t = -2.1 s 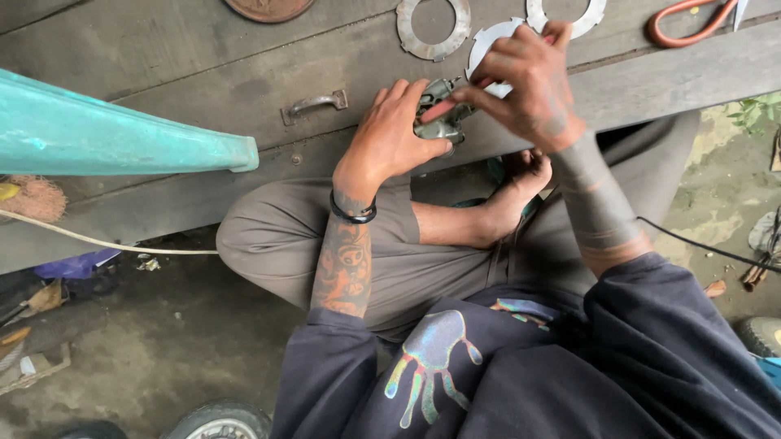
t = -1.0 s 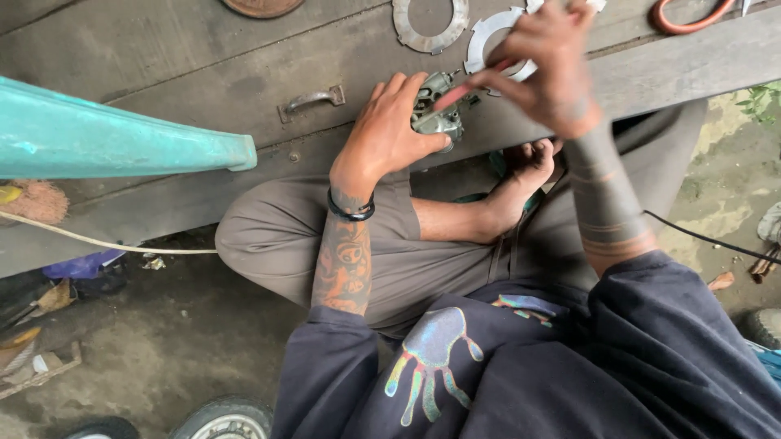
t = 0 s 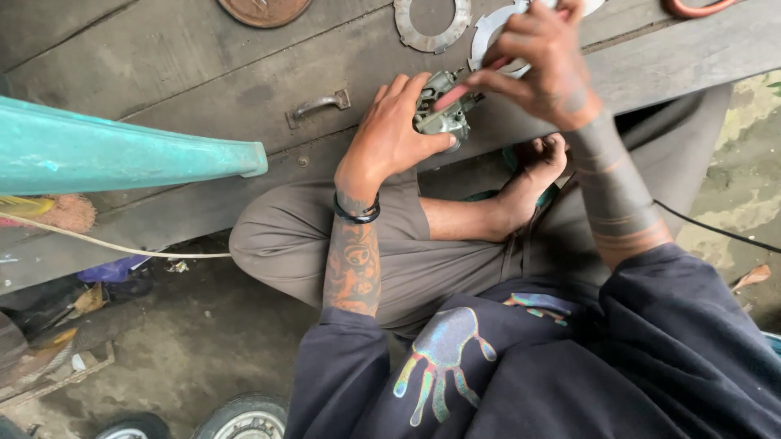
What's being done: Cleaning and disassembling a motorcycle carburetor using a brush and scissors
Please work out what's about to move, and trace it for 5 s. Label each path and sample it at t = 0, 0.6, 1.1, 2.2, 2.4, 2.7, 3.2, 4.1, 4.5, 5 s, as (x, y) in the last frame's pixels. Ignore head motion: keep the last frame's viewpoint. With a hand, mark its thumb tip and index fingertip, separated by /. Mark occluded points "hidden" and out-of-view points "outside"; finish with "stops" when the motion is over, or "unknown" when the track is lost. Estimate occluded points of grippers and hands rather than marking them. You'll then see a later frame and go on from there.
pink toothbrush: (460, 91) (460, 88) (439, 104) (453, 109) (476, 84) (479, 90) (497, 96) (497, 104) (497, 99) (472, 122)
left hand: (445, 141)/(428, 76) (446, 140)/(429, 74) (448, 142)/(426, 77) (425, 141)/(416, 72) (415, 135)/(416, 75) (414, 134)/(414, 73) (400, 128)/(412, 82) (400, 126)/(413, 81) (403, 123)/(412, 81) (406, 121)/(409, 76)
right hand: (463, 87)/(493, 70) (459, 83)/(486, 69) (436, 97)/(459, 88) (451, 102)/(483, 90) (478, 71)/(513, 65) (480, 81)/(511, 79) (498, 89)/(524, 93) (500, 98)/(523, 99) (497, 92)/(523, 97) (473, 117)/(495, 104)

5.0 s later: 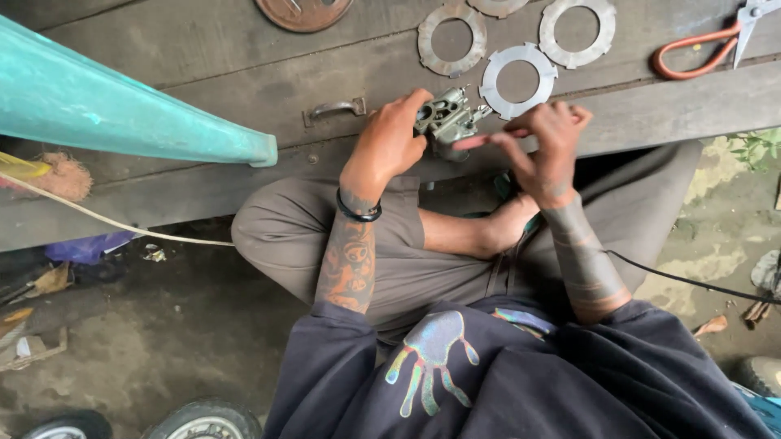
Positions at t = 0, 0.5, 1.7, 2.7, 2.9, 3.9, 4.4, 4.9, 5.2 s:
pink toothbrush: (483, 140) (480, 116) (472, 122) (459, 121) (467, 110) (464, 108) (456, 113) (465, 91) (457, 98)
right hand: (485, 135)/(505, 128) (475, 110)/(506, 111) (474, 115)/(497, 114) (464, 107)/(489, 104) (471, 102)/(496, 96) (472, 102)/(493, 102) (453, 104)/(478, 98) (473, 84)/(495, 79) (461, 89)/(485, 85)

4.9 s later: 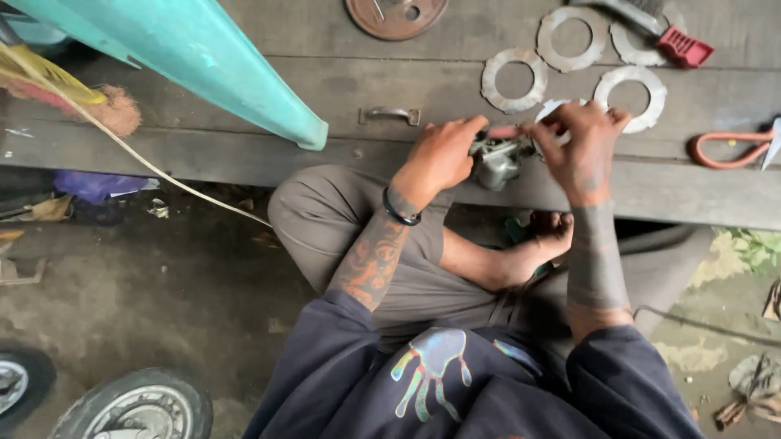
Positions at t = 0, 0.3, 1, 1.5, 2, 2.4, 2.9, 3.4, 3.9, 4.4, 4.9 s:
grey metal carburetor: (499, 157) (495, 152) (494, 156) (491, 154) stops
pink toothbrush: (515, 130) (509, 134) (510, 148) (494, 156) (514, 147) (513, 143) (520, 136) (521, 136) (527, 131) (521, 141) (520, 148)
right hand: (524, 126)/(545, 127) (514, 127)/(536, 129) (510, 141)/(532, 138) (492, 151)/(516, 146) (510, 141)/(531, 137) (515, 139)/(533, 132) (522, 130)/(538, 127) (525, 135)/(540, 131) (528, 128)/(545, 128) (521, 139)/(538, 138) (521, 145)/(543, 147)

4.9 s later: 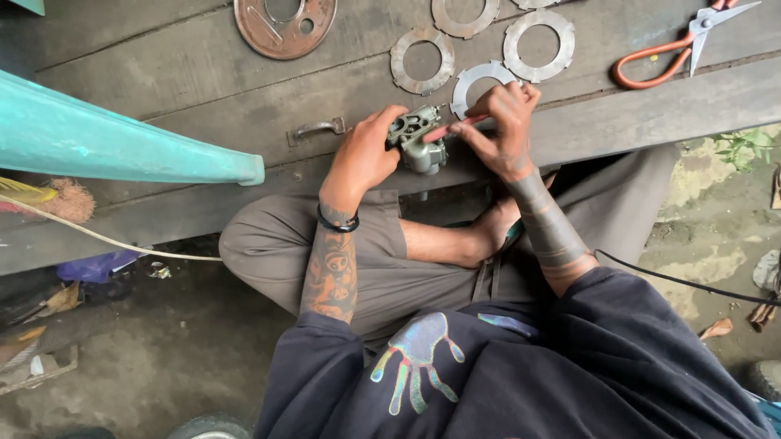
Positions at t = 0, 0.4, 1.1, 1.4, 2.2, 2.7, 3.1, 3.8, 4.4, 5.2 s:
pink toothbrush: (448, 129) (452, 118) (454, 126) (449, 142) (448, 149) (447, 158) (468, 136) (465, 126) (457, 133) (467, 118)
left hand: (385, 153)/(404, 115) (385, 154)/(405, 111) (378, 147)/(397, 99) (415, 157)/(393, 100) (414, 171)/(392, 100) (414, 171)/(395, 100) (419, 166)/(397, 101) (426, 150)/(408, 107) stops
right hand: (447, 126)/(471, 122) (451, 114)/(480, 114) (454, 122)/(477, 123) (451, 135)/(474, 129) (449, 139)/(472, 139) (450, 144)/(471, 144) (469, 129)/(488, 134) (472, 118)/(491, 120) (457, 123)/(478, 126) (475, 112)/(483, 114)

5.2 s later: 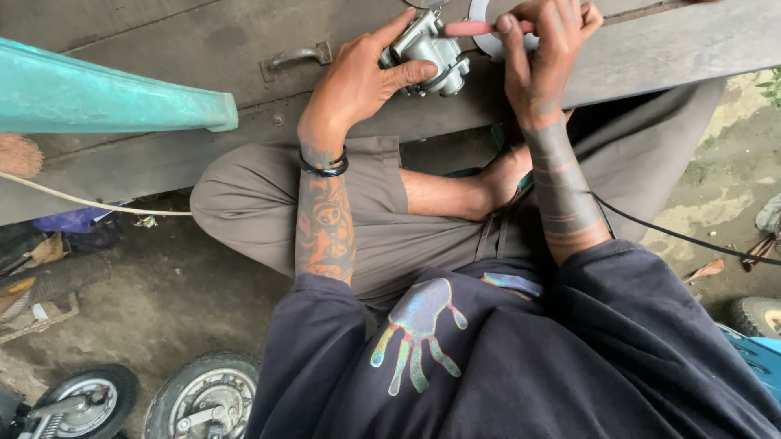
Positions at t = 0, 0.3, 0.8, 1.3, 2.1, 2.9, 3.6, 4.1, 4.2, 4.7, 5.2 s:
grey metal carburetor: (427, 54) (429, 55) (427, 58) (428, 59) (429, 64) (435, 72) (441, 74) stops
pink toothbrush: (486, 28) (483, 37) (476, 45) (474, 51) (476, 57) (497, 53) (547, 45) (495, 101) (493, 104) (471, 78) (471, 95)
left hand: (437, 76)/(407, 13) (440, 80)/(412, 13) (439, 83)/(412, 14) (438, 88)/(411, 17) (436, 101)/(420, 18) (434, 120)/(421, 31) (442, 119)/(418, 41) (452, 120)/(416, 46) (450, 120)/(416, 46) (450, 114)/(414, 49) (441, 112)/(416, 48)
right hand: (497, 18)/(507, 21) (496, 24)/(503, 26) (492, 30)/(497, 30) (484, 37)/(496, 38) (486, 45)/(498, 43) (504, 42)/(521, 45) (571, 21)/(560, 41) (512, 113)/(515, 112) (509, 128)/(501, 88) (493, 113)/(467, 59) (496, 123)/(463, 71)

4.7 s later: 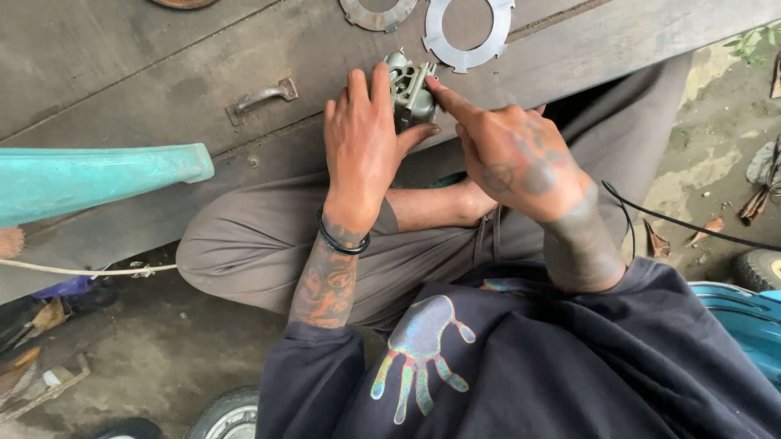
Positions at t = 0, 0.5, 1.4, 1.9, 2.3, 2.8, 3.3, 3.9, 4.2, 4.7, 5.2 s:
grey metal carburetor: (411, 91) (411, 94) (412, 104) (409, 110) (402, 109) (402, 107) (402, 106) (404, 102) (403, 102) (405, 104) (409, 105)
pink toothbrush: (444, 96) (446, 112) (475, 86) (455, 114) (498, 96) (460, 110) (476, 91) (459, 102) (454, 103) (476, 90) (475, 45)
left hand: (430, 127)/(383, 69) (420, 126)/(385, 68) (406, 143)/(400, 71) (386, 149)/(396, 80) (380, 147)/(387, 79) (384, 147)/(388, 78) (386, 146)/(387, 77) (395, 143)/(385, 74) (394, 143)/(384, 73) (387, 146)/(395, 74) (386, 142)/(403, 73)
right hand: (471, 128)/(437, 78) (476, 136)/(435, 89) (486, 86)/(476, 78) (472, 120)/(457, 107) (521, 107)/(509, 88) (483, 115)/(469, 98) (499, 97)/(489, 78) (478, 111)/(469, 92) (473, 111)/(464, 92) (495, 108)/(489, 83) (488, 62)/(487, 44)

